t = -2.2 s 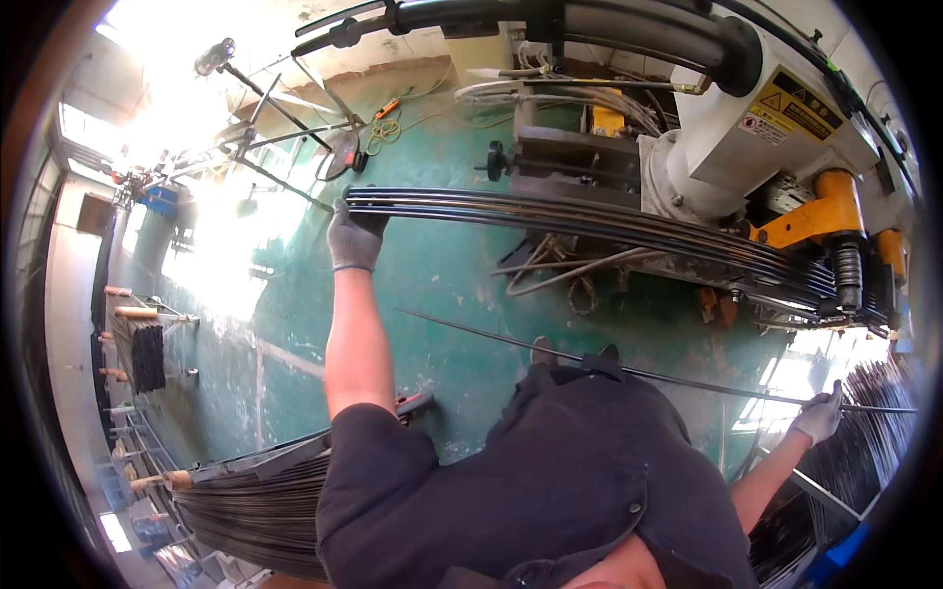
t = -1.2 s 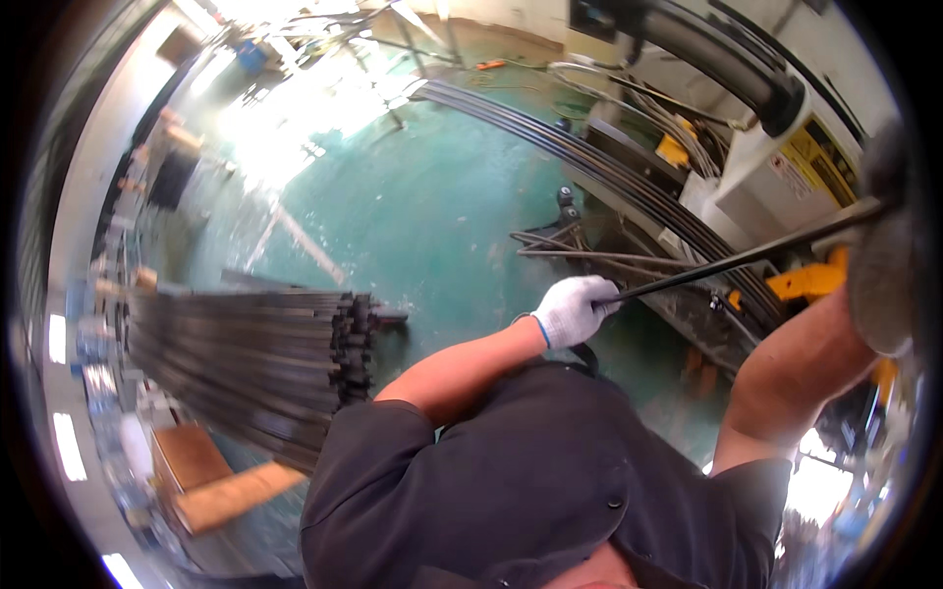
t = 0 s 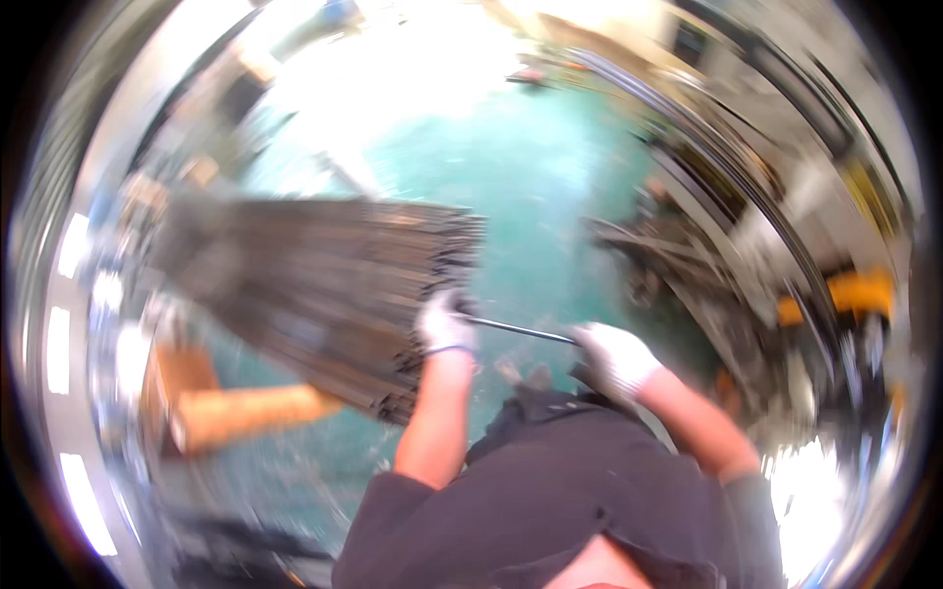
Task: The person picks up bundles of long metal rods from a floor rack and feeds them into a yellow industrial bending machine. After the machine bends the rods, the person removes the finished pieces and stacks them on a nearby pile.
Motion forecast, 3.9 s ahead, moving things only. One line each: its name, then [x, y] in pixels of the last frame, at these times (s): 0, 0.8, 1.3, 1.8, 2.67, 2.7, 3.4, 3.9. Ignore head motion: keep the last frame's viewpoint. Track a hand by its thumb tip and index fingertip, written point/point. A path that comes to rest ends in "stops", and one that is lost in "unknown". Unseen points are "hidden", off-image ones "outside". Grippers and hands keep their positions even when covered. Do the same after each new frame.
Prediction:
bundle of dark metal rods: [810, 287] [810, 287] [856, 383] [835, 335] [865, 391] stops
left hand: [448, 288]/[446, 289] [621, 248]/[622, 246] [705, 258]/[709, 266] [652, 162]/[663, 173] [708, 264]/[709, 264] [711, 270]/[710, 270] [713, 294]/[713, 293] [747, 252]/[744, 253]
right hand: [588, 363]/[584, 342] [802, 409]/[800, 404] [858, 384]/[841, 386] [844, 412]/[841, 408] [734, 436]/[726, 445] [741, 434]/[732, 443] [693, 475]/[677, 483] [800, 445]/[793, 445]

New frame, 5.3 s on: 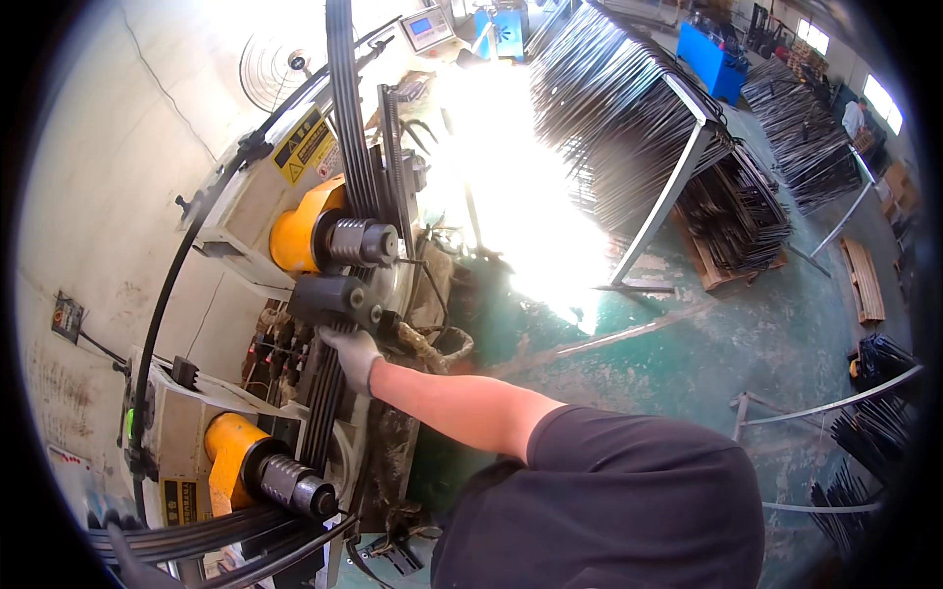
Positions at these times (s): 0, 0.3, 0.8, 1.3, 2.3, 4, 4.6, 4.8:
bundle of dark metal rods: [324, 390] [320, 402] [325, 396] [323, 399] [335, 396] [443, 408] [580, 459] [587, 449]
left hand: [107, 520]/[98, 513] [95, 469]/[82, 455] [97, 459]/[81, 442] [98, 470]/[84, 452] [116, 503]/[100, 482] unknown
right hand: [321, 328]/[318, 337] [316, 332]/[312, 339] [321, 327]/[315, 331] [319, 330]/[315, 335] [335, 339]/[333, 347] [432, 84]/[422, 59] [557, 339]/[550, 338] [565, 347]/[560, 346]

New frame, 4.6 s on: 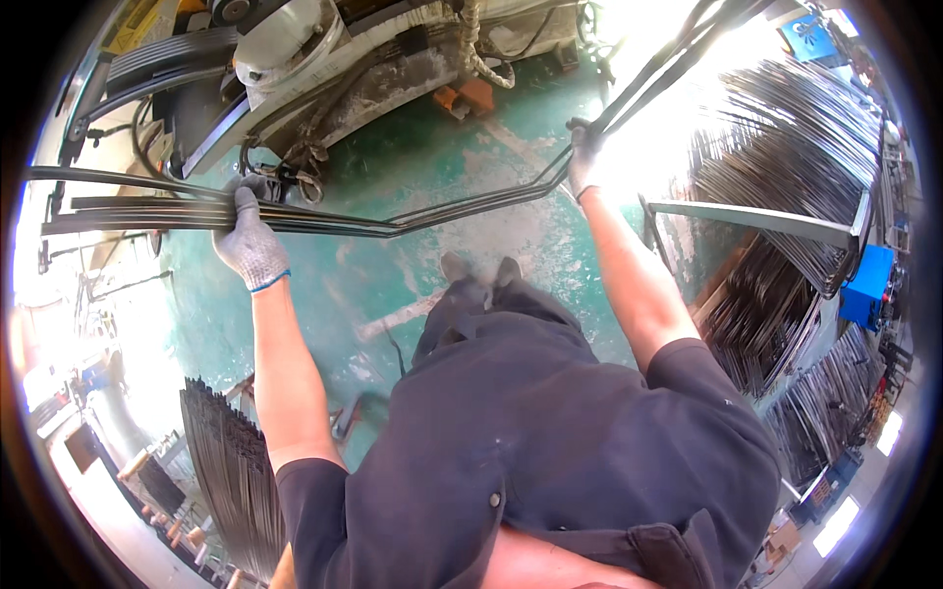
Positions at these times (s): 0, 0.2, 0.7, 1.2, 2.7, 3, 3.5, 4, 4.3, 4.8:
bundle of dark metal rods: [464, 208] [480, 222] [490, 248] [484, 258] [468, 256] [469, 256] [470, 254] [463, 264] [472, 260] [487, 250]
left hand: [245, 186]/[246, 178] [280, 217]/[281, 209] [343, 280]/[340, 272] [345, 301]/[337, 293] [352, 307]/[345, 301] [355, 308]/[348, 300] [360, 308]/[353, 299] [364, 315]/[354, 307] [356, 321]/[346, 312] [351, 317]/[340, 307]
right hand: [579, 127]/[575, 121] [574, 150]/[571, 146] [581, 204]/[580, 197] [587, 225]/[591, 214] [600, 233]/[605, 222] [600, 233]/[605, 222] [610, 232]/[616, 220] [639, 232]/[643, 223] [636, 232]/[643, 222] [638, 207]/[641, 205]

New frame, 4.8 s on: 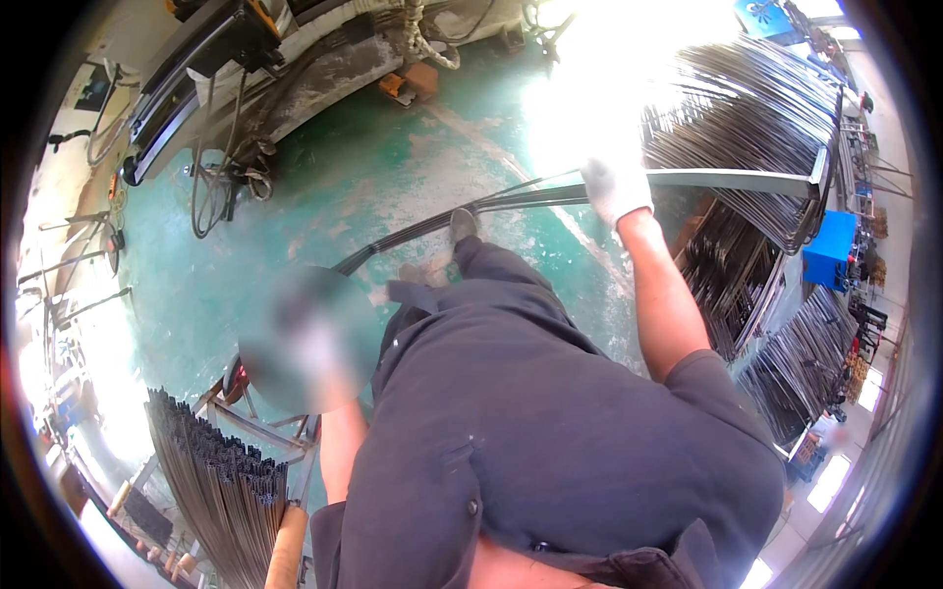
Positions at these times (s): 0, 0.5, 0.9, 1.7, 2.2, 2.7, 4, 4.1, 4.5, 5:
bundle of dark metal rods: [435, 222] [423, 226] [421, 225] [421, 227] [412, 235] [419, 235] [406, 235] [407, 235] [397, 240] [428, 228]
single bent metal rod: [516, 187] [476, 169] [505, 146] [495, 43] [495, 118] [449, 187] hidden hidden hidden hidden
right hand: [585, 164]/[589, 163] [689, 119]/[690, 123] [723, 160]/[722, 169] [705, 138]/[706, 152] [524, 111]/[531, 112] [313, 307]/[314, 297] [586, 177]/[580, 171] [583, 180]/[579, 176] [593, 187]/[599, 157] [564, 197]/[576, 177]

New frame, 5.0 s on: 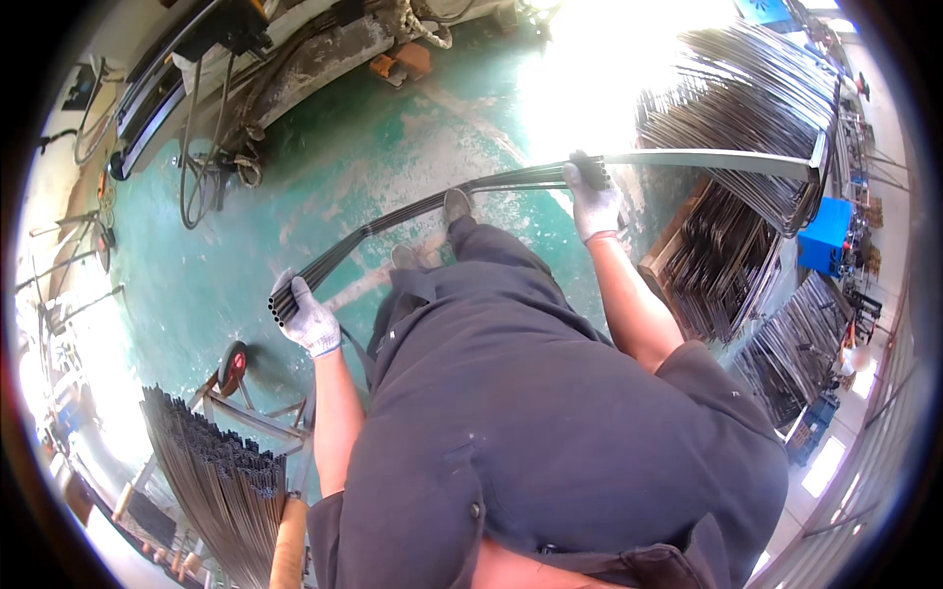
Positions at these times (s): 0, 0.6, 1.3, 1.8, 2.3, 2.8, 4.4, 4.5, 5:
bundle of dark metal rods: [424, 206] [406, 220] [416, 242] [675, 226] [758, 220] [804, 141] hidden hidden hidden
left hand: [296, 281]/[292, 274] [298, 277]/[289, 270] [305, 276]/[294, 275] [590, 186]/[594, 183] [605, 30]/[624, 53] [566, 82]/[574, 88] [244, 433]/[244, 425] [237, 461]/[236, 453] [235, 473]/[233, 467]
right hand: [565, 174]/[576, 154] [577, 163]/[576, 158] [526, 158]/[528, 158] [577, 239]/[595, 194] [757, 203]/[753, 198] [788, 119]/[771, 123] [185, 392]/[159, 380] [191, 438]/[163, 434] [199, 463]/[177, 444]

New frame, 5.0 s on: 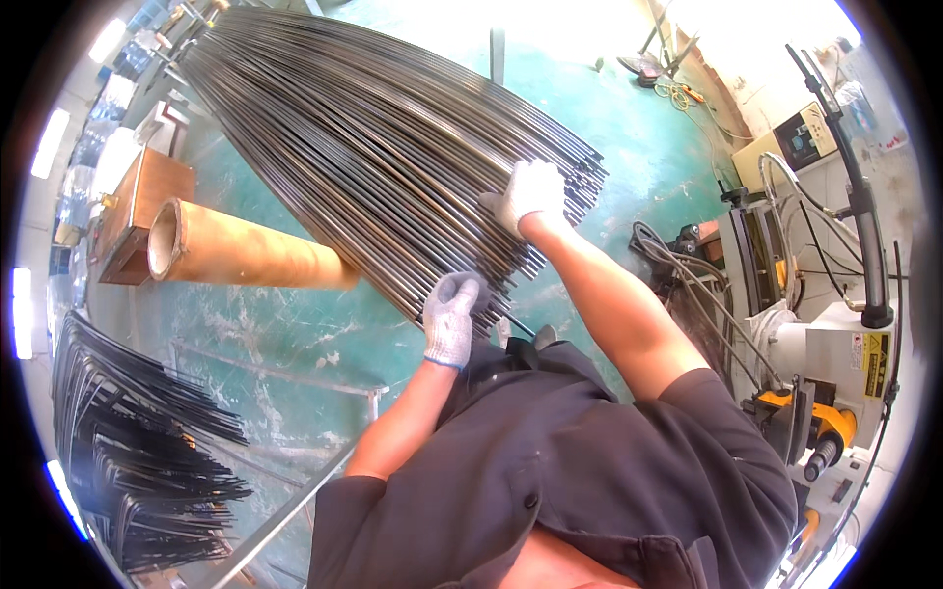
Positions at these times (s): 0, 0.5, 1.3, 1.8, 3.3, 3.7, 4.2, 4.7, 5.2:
bundle of dark metal rods: hidden [399, 132] [409, 138] [434, 190] [777, 439] [793, 434] [786, 438] [790, 417] [783, 413]
left hand: [472, 283]/[478, 281] [441, 258]/[448, 256] [432, 237]/[441, 236] [387, 158]/[412, 161] [788, 272]/[787, 284] [797, 259]/[799, 273] [798, 277]/[796, 285] [798, 271]/[800, 282] [802, 325]/[799, 330]
right hand: [489, 197]/[526, 175] [506, 217]/[521, 204] [501, 206]/[528, 225] [674, 452]/[681, 442] [767, 503]/[766, 498] [784, 499]/[778, 497] [784, 495]/[778, 492] [774, 503]/[774, 500] [767, 480]/[771, 482]

